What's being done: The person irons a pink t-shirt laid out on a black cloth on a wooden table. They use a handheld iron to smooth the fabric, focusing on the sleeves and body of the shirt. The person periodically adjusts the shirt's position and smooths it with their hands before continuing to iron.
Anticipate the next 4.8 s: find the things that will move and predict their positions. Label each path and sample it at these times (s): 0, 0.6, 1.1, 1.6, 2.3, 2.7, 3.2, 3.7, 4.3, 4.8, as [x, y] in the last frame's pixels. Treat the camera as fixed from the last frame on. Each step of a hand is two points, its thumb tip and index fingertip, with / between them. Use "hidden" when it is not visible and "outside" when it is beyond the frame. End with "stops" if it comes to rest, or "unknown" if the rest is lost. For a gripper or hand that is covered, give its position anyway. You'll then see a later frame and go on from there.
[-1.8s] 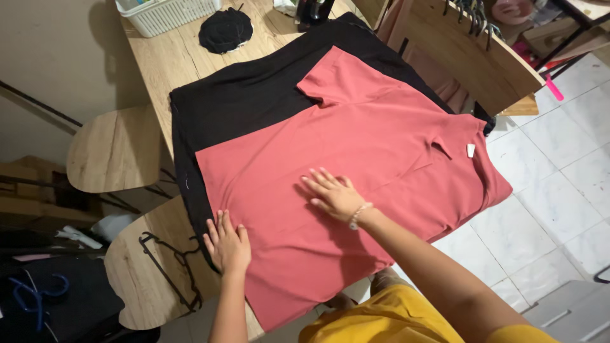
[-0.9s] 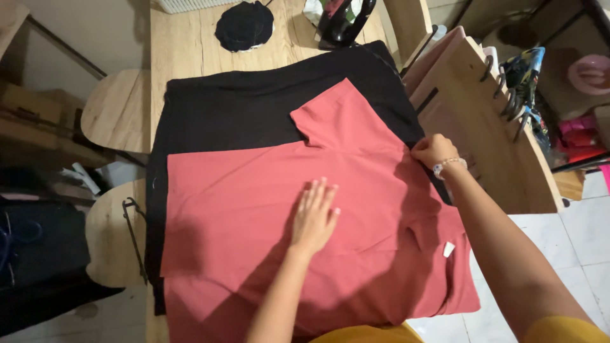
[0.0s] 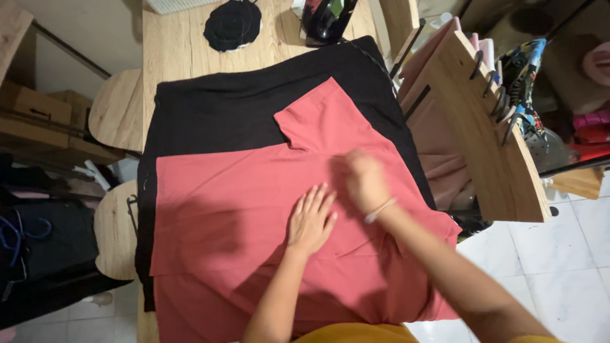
pink t-shirt: [303, 221] [298, 224] [291, 221] [289, 220] [292, 217] [290, 219] [289, 218] [291, 220] stops
left hand: [333, 215]/[331, 191] [317, 199]/[306, 175] [308, 152]/[303, 138] [304, 144]/[300, 143] [298, 139]/[300, 128] [286, 139]/[285, 136] [281, 134]/[278, 121] [289, 156]/[272, 136] [286, 150]/[281, 153] [290, 149]/[286, 156]
right hand: [349, 174]/[342, 160] [379, 173]/[387, 146] [312, 150]/[302, 132] [329, 121]/[322, 98] [345, 115]/[333, 91] [288, 141]/[273, 120] [329, 99]/[331, 72] [296, 140]/[279, 127] [296, 151]/[278, 119] [322, 129]/[319, 105]

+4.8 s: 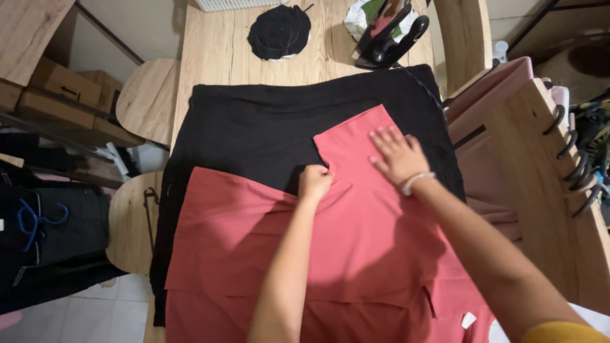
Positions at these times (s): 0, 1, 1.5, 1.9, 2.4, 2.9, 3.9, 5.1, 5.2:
black handheld iron: [389, 37] [389, 37] [389, 37] [368, 30] [406, 158] [391, 161] [426, 214] [347, 144] [345, 144]
left hand: [332, 172]/[326, 178] [307, 171]/[301, 149] [304, 172]/[299, 150] [303, 174]/[298, 150] [307, 176]/[302, 153] [303, 175]/[298, 153] [291, 240]/[284, 221] [261, 271]/[251, 250] [261, 270]/[250, 249]
right hand: [371, 159]/[372, 131] [423, 114]/[433, 84] [401, 51]/[407, 39] [382, 30]/[387, 12] [422, 152]/[418, 132] [389, 146]/[399, 123] [415, 192]/[427, 156] [346, 128]/[343, 104] [348, 128]/[353, 111]

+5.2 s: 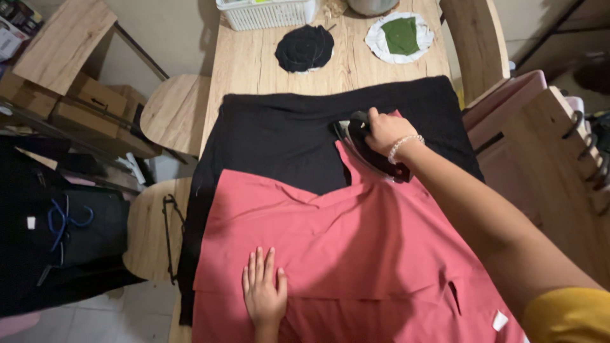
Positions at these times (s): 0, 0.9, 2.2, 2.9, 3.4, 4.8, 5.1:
black handheld iron: [369, 148] [434, 198] [394, 178] [417, 185] [351, 163] [425, 191] [402, 179]
left hand: [280, 270]/[271, 248] [267, 280]/[252, 259] [261, 286]/[249, 263] stops
right hand: [369, 135]/[374, 118] [440, 188]/[439, 174] [398, 167]/[396, 154] [424, 176]/[423, 163] [352, 150]/[349, 139] [429, 177]/[430, 167] [403, 164]/[401, 154]

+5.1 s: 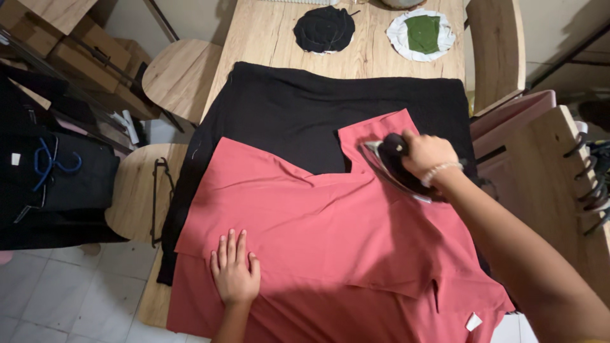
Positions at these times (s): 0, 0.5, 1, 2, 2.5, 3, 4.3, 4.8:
black handheld iron: [404, 168] [366, 136] [385, 150] [422, 175] [399, 138] [410, 160] [411, 139] [429, 188]
right hand: [408, 153]/[407, 143] [371, 122]/[373, 112] [389, 133]/[389, 122] [429, 159]/[433, 150] [406, 121]/[411, 113] [405, 140]/[422, 128] [408, 113]/[426, 105] [423, 166]/[443, 155]

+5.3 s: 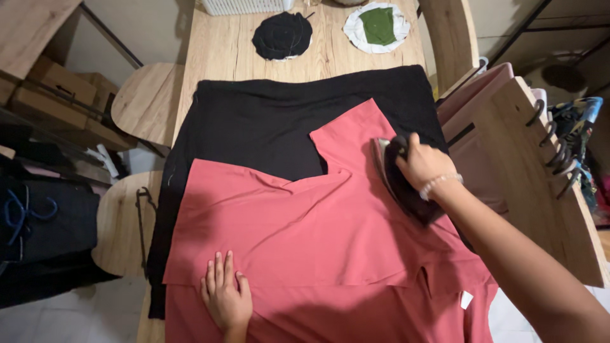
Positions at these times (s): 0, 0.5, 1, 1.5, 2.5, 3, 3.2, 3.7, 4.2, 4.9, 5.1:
black handheld iron: [408, 179] [378, 134] [382, 150] [396, 197] [356, 140] [387, 202] [382, 199] [348, 159] [335, 138] [373, 199] [373, 200]
right hand: [398, 158]/[415, 147] [368, 113]/[385, 101] [371, 129]/[389, 115] [385, 176]/[405, 165] [346, 121]/[361, 107] [377, 188]/[391, 170] [373, 183]/[386, 167] [340, 143]/[348, 125] [325, 119]/[335, 106] [365, 190]/[373, 169] [363, 187]/[372, 169]

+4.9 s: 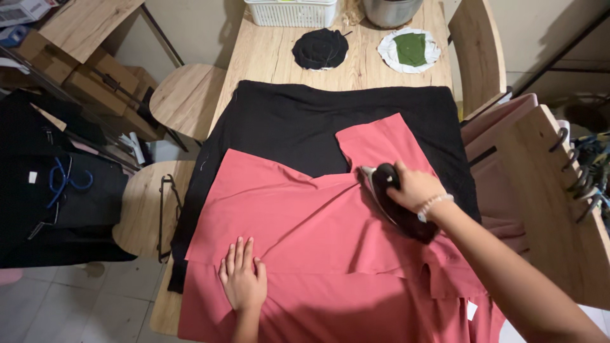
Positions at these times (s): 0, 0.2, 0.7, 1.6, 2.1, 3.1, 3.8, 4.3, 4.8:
black handheld iron: [396, 201] [396, 202] [375, 164] [397, 194] [391, 193] [394, 198] [372, 140] [403, 201] [385, 134]
left hand: [256, 259]/[250, 240] [256, 259]/[249, 240] [256, 259]/[250, 239] [358, 177]/[357, 154] [360, 160]/[359, 139] [317, 156]/[313, 136] stops
right hand: [390, 191]/[399, 172] [388, 188]/[398, 171] [370, 146]/[378, 134] [405, 198]/[414, 166] [398, 194]/[399, 164] [397, 198]/[398, 164] [376, 135]/[376, 104] [407, 199]/[413, 167] [390, 125]/[393, 95]

